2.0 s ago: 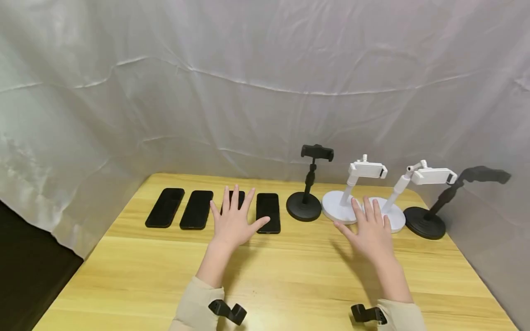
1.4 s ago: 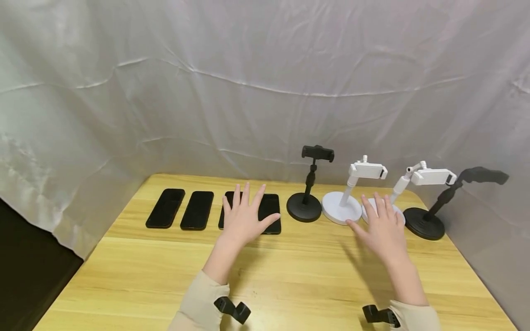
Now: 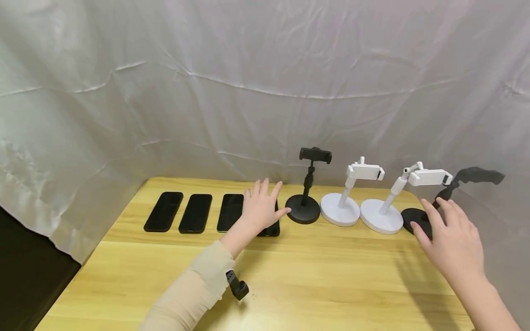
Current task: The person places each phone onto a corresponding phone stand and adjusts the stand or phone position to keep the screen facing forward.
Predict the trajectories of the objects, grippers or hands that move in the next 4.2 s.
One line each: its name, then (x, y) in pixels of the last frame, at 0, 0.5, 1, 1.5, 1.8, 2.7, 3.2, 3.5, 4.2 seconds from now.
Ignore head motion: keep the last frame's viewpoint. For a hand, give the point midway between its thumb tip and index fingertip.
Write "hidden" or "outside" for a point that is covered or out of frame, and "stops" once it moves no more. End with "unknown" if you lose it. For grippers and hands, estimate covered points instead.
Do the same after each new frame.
left hand: (288, 195) (287, 197) (283, 201) (278, 203) (278, 203) (277, 201) (279, 201) stops
right hand: (419, 211) (437, 210) (456, 204) (472, 201) (480, 196) (488, 192) (493, 189) (498, 184) (488, 178)

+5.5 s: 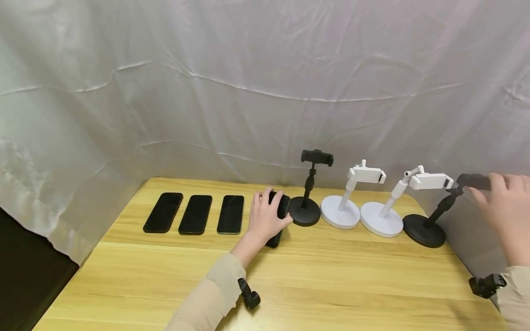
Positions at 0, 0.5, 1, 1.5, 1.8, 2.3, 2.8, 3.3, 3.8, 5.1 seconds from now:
black smartphone: (277, 219) (283, 218) (293, 217) (303, 217) (310, 218) (324, 220) (335, 221) (347, 218) (365, 216) (398, 211)
left hand: (287, 203) (293, 204) (303, 203) (313, 204) (320, 205) (336, 211) (348, 211) (361, 209) (382, 207) (416, 202)
right hand: (486, 181) (487, 185) (492, 187) (500, 190) stops

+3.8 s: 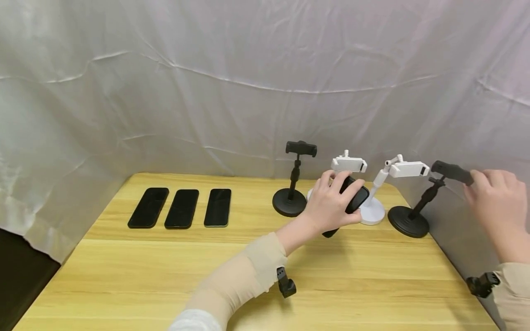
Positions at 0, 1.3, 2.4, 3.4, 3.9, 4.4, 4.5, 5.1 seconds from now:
black smartphone: (347, 205) (378, 199) (384, 198) (401, 197) (412, 196) (419, 194) (421, 193) (429, 190)
left hand: (363, 195) (394, 190) (400, 189) (417, 188) (428, 187) (437, 184) (439, 183) (448, 180)

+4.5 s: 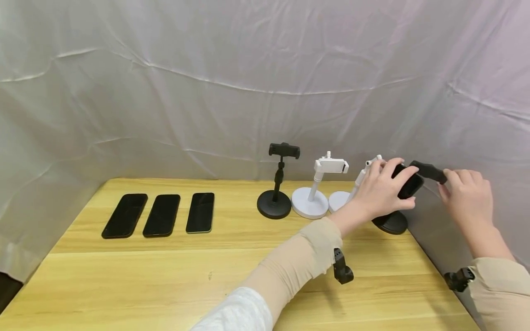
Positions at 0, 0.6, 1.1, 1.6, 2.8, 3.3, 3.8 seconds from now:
black smartphone: (400, 192) (407, 189) (415, 186) (418, 182) (426, 178) (432, 177) (433, 174)
left hand: (416, 182) (424, 179) (432, 177) (434, 173) (444, 168) (450, 167) (450, 162)

